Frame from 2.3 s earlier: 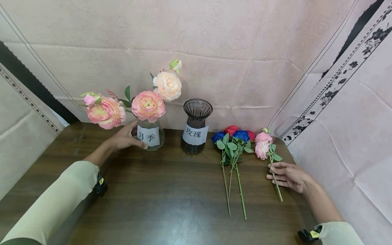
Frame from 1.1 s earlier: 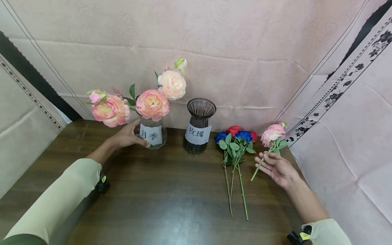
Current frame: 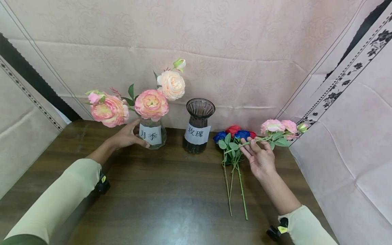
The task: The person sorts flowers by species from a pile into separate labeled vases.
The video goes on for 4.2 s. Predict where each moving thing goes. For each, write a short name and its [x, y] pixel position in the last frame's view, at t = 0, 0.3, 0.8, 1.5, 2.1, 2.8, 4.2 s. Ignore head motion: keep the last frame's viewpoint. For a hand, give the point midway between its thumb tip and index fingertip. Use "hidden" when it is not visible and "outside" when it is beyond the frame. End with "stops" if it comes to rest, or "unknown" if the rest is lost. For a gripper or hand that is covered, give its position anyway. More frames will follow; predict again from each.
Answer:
pink China rose sprig: [273, 135] [271, 129] [270, 120] [258, 106] [241, 99] [212, 96] [182, 100]
right hand: [252, 139] [248, 132] [247, 122] [231, 109] [210, 102] [183, 101] [156, 108]

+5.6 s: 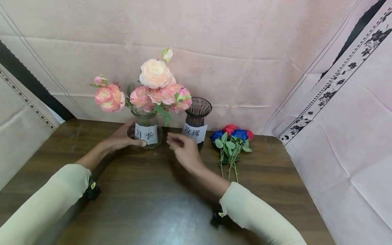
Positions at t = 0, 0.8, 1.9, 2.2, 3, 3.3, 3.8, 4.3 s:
left hand: [141, 129] [135, 129] [159, 147] [170, 149] [183, 136] [187, 134] [189, 131] [191, 133]
right hand: [167, 137] [202, 138] [240, 147] [240, 153] [236, 157] [234, 154] [239, 153] [241, 153]

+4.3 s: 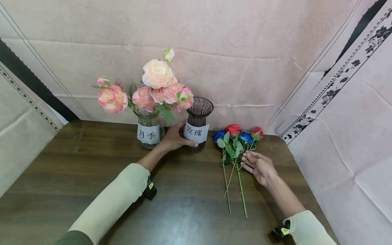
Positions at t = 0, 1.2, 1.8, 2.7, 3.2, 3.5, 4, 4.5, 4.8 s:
red rose: [252, 142] [271, 118] [273, 99] [253, 88] [232, 96] [228, 96] [215, 107] [201, 110] [201, 110]
right hand: [244, 152] [251, 126] [247, 105] [227, 98] [210, 104] [208, 105] [210, 115] [228, 123] [236, 129]

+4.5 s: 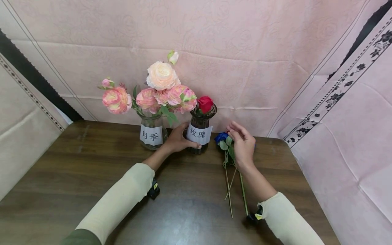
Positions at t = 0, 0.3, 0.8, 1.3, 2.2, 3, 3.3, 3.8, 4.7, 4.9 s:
blue rose: [224, 151] [224, 151] [224, 151] [224, 151] [224, 151] [225, 153] [231, 149] [237, 141] [278, 125] [284, 120]
right hand: [230, 125] [239, 131] [244, 145] [239, 159] [227, 171] [223, 176] [224, 173] [224, 164] [252, 132] [256, 126]

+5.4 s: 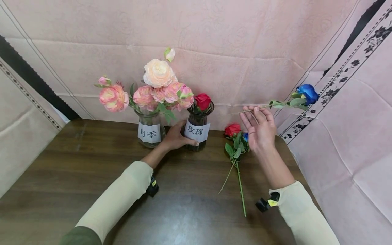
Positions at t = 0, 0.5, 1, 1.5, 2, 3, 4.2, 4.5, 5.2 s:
blue rose: [285, 103] [283, 93] [267, 87] [254, 90] [245, 95] [228, 99] stops
right hand: [256, 107] [251, 95] [234, 97] [218, 102] [213, 108] [212, 122] [231, 160] [233, 164] [226, 169]

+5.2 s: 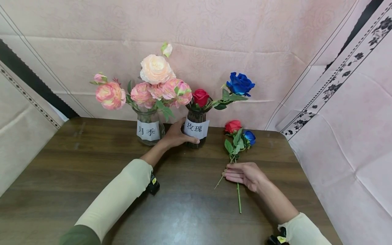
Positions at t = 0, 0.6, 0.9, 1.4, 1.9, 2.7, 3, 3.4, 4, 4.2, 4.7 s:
blue rose: [242, 145] [241, 143] [243, 142] [255, 135] [269, 118] [267, 95] [266, 88] [259, 78] [245, 88] [243, 97] [234, 100]
right hand: [226, 167] [226, 161] [228, 158] [233, 149] [240, 131] [234, 104] [232, 99] [223, 98] [209, 105] [209, 106] [208, 115]

